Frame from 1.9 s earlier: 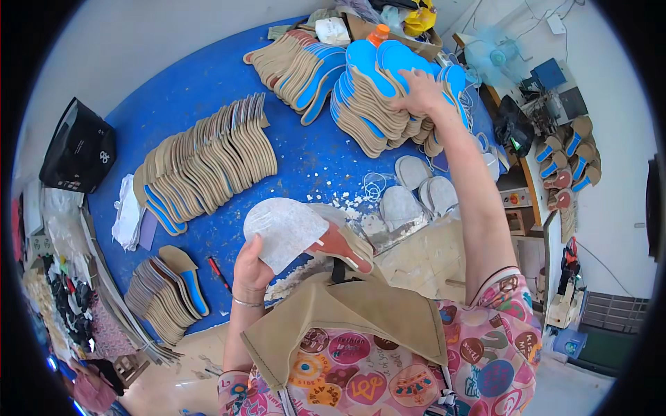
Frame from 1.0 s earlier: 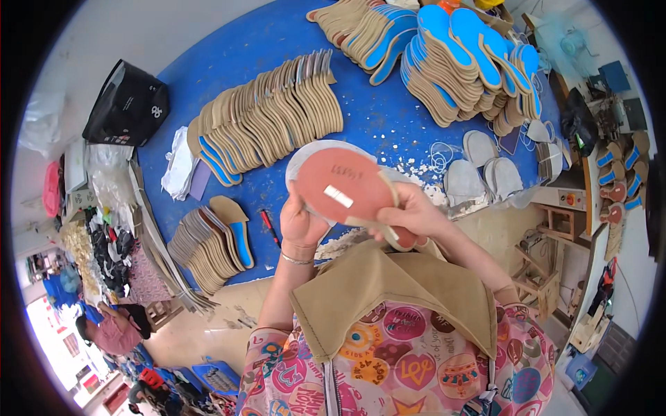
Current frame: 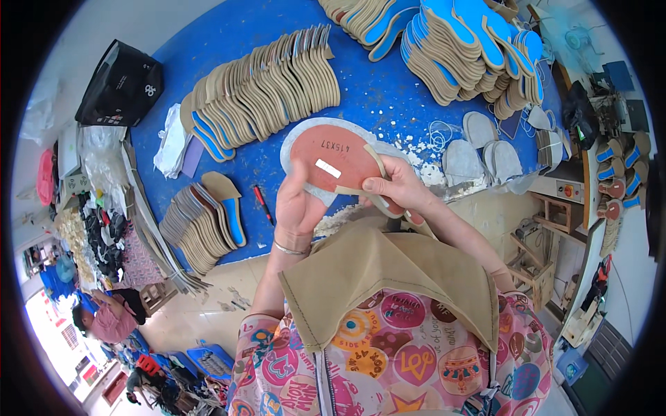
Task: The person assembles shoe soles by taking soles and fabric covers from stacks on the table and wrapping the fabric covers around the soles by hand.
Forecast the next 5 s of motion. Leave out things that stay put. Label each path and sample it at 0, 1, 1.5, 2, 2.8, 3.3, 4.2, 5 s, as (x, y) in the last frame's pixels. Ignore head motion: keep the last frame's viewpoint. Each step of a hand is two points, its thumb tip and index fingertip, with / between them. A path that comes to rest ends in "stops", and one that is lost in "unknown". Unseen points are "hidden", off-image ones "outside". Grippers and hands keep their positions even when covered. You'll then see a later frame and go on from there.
bunch of grey fabric toe covers: (297, 146) (305, 205) stops
stack of soles with covers: (384, 175) (371, 168) (385, 163) (392, 154) (389, 78) (347, 60) (346, 72) (338, 71)
red and blue shoe sole: (347, 166) (391, 165) hidden hidden hidden hidden hidden hidden
left hand: (278, 157)/(317, 136) (390, 199)/(385, 186) (387, 179)/(376, 167) (396, 196)/(389, 167) (348, 120)/(355, 104) (329, 90)/(326, 86) (272, 172)/(272, 162) (298, 217)/(296, 212)
right hand: (364, 184)/(354, 174) (393, 195)/(416, 150) (393, 175)/(399, 152) (394, 169)/(409, 141) (398, 89)/(380, 91) (356, 66)/(341, 72) (358, 69)/(353, 70) (490, 31)/(494, 26)

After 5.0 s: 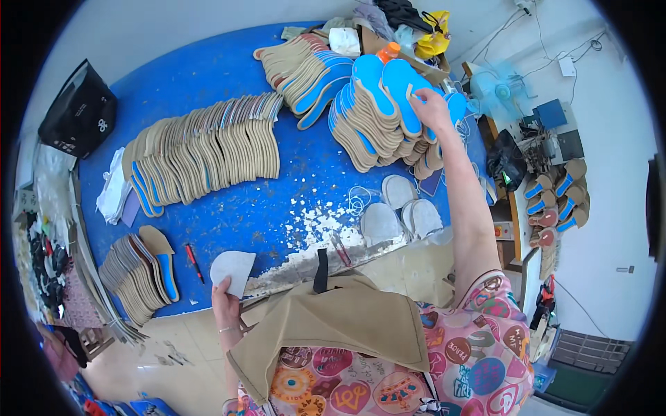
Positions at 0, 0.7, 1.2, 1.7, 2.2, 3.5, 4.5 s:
bunch of grey fabric toe covers: (232, 270) (269, 271) (266, 247) (247, 242) hidden (271, 233) (308, 242)
red and blue shoe sole: (408, 92) (404, 81) (390, 151) (290, 259) (300, 260) (307, 242) (333, 241)
left hand: (227, 278)/(225, 272) (259, 281)/(257, 261) (248, 254)/(259, 237) (234, 266)/(259, 239) unknown
right hand: (413, 98)/(418, 92) (380, 78)/(382, 78) (401, 175)/(386, 162) (319, 278)/(309, 278) (329, 278)/(318, 278) (331, 263)/(322, 260) (352, 233)/(334, 258)

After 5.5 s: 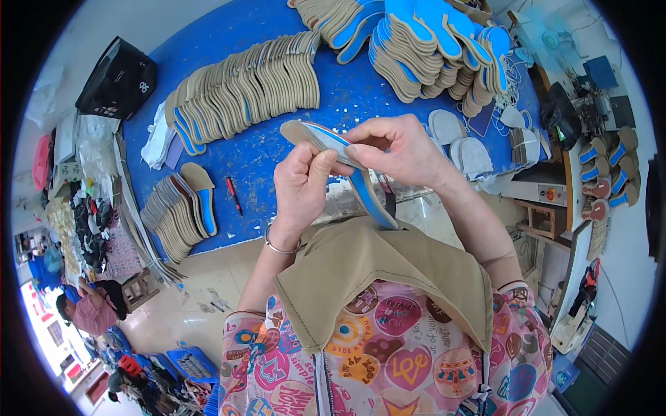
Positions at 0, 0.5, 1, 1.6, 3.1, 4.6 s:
bunch of grey fabric toe covers: (317, 142) (310, 146) (304, 133) (304, 127) (333, 150) (264, 128)
red and blue shoe sole: (356, 175) (345, 183) (334, 170) (333, 169) (360, 175) (337, 121)
red and blue shoe sole: hidden hidden hidden (437, 23) (437, 23) (306, 143)
left hand: (331, 150)/(335, 157) (322, 158)/(326, 156) (318, 147)/(318, 147) (309, 132)/(310, 138) (320, 163)/(324, 149) (256, 141)/(279, 121)
right hand: (357, 148)/(347, 141) (349, 154)/(343, 152) (342, 138)/(337, 142) (335, 144)/(317, 137) (317, 135)/(324, 134) (326, 167)/(323, 158)

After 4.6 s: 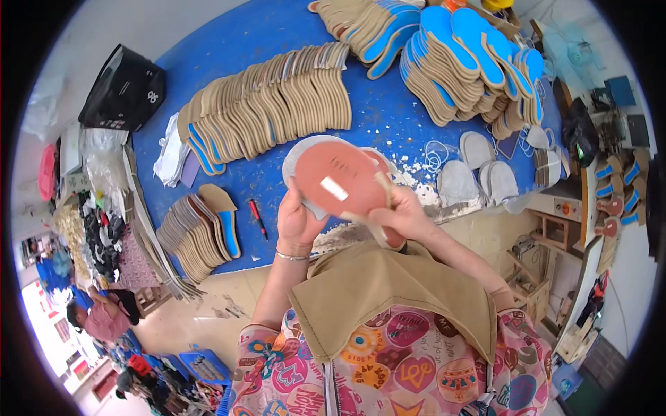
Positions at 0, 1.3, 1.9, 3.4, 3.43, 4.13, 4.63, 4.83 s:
bunch of grey fabric toe covers: (299, 164) (324, 166) (361, 188) (323, 194) (322, 193) (295, 159) (292, 163) (291, 163)
red and blue shoe sole: (349, 187) (367, 179) (395, 199) (372, 175) stops
red and blue shoe sole: (477, 42) (477, 42) (477, 42) (471, 26) (476, 29) (344, 185) (341, 194) (340, 195)
left hand: (290, 179)/(315, 156) (339, 176)/(342, 165) (361, 190)/(368, 172) (304, 199)/(315, 180) (303, 197)/(314, 179) (283, 181)/(312, 157) (270, 193)/(303, 165) (268, 196)/(303, 167)
right hand: (370, 214)/(365, 201) (387, 203)/(379, 190) (415, 194)/(402, 213) (467, 33)/(472, 32) (470, 31)/(471, 30) (375, 206)/(355, 193) (372, 212)/(353, 203) (371, 214)/(351, 204)

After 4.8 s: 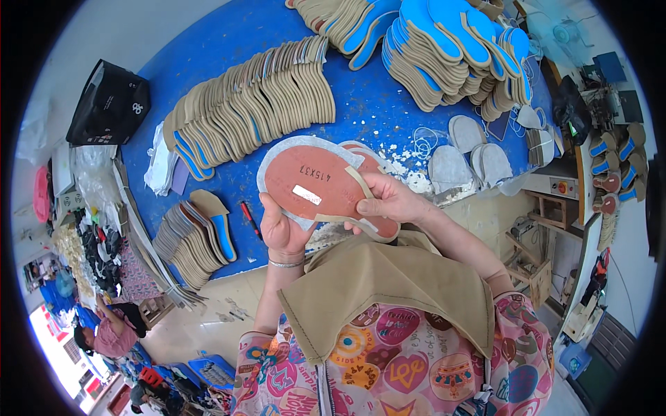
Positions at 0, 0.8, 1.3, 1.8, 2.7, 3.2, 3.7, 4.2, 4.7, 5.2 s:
bunch of grey fabric toe covers: (276, 161) (282, 162) (316, 182) (320, 185) (323, 183) (295, 156) (283, 166) stops
red and blue shoe sole: (326, 189) (322, 178) (345, 178) (349, 181) (352, 178) (340, 176) (333, 187) stops
left hand: (256, 196)/(287, 163) (306, 178)/(306, 161) (322, 186)/(325, 162) (317, 187)/(327, 167) (312, 183)/(325, 164) (309, 167)/(295, 149) (311, 176)/(304, 171) stops
right hand: (360, 206)/(339, 197) (361, 193)/(349, 184) (386, 180)/(360, 172) (391, 182)/(364, 177) (387, 181)/(361, 173) (362, 168)/(346, 180) (352, 178)/(335, 187) (352, 180)/(333, 190) (349, 182)/(333, 198) (350, 183)/(337, 201)

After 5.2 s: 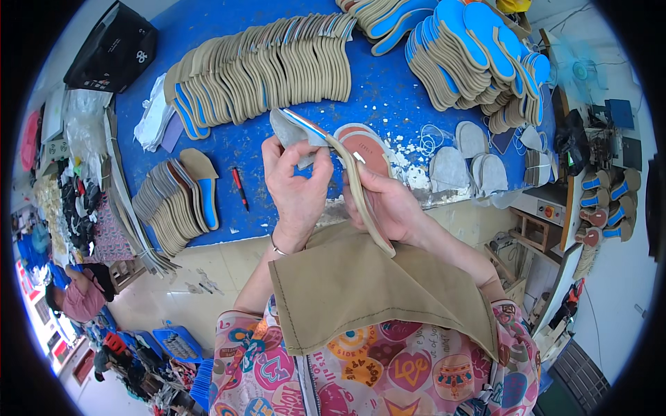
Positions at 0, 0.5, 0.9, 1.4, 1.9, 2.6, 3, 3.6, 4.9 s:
bunch of grey fabric toe covers: (292, 134) (295, 140) (296, 141) (308, 144) (317, 138) (339, 146) (358, 161) (326, 148) (299, 135)
red and blue shoe sole: (348, 166) (350, 168) (351, 169) (362, 172) (375, 170) (391, 157) (398, 145) stops
red and blue shoe sole: hidden hidden hidden (489, 37) (489, 37) (489, 37) (489, 37) (494, 19) (342, 167)
left hand: (323, 153)/(318, 144) (326, 157)/(320, 149) (326, 157)/(321, 152) (336, 159)/(331, 153) (327, 163)/(324, 161) (325, 178)/(322, 168) (341, 165)/(347, 148) (299, 147)/(323, 135) (282, 157)/(313, 136)
right hand: (362, 162)/(346, 179) (363, 164)/(347, 182) (364, 165)/(352, 184) (371, 168)/(356, 188) (380, 171)/(365, 187) (377, 162)/(374, 148) (399, 136)/(398, 122) (504, 32)/(506, 28) (359, 196)/(349, 191)

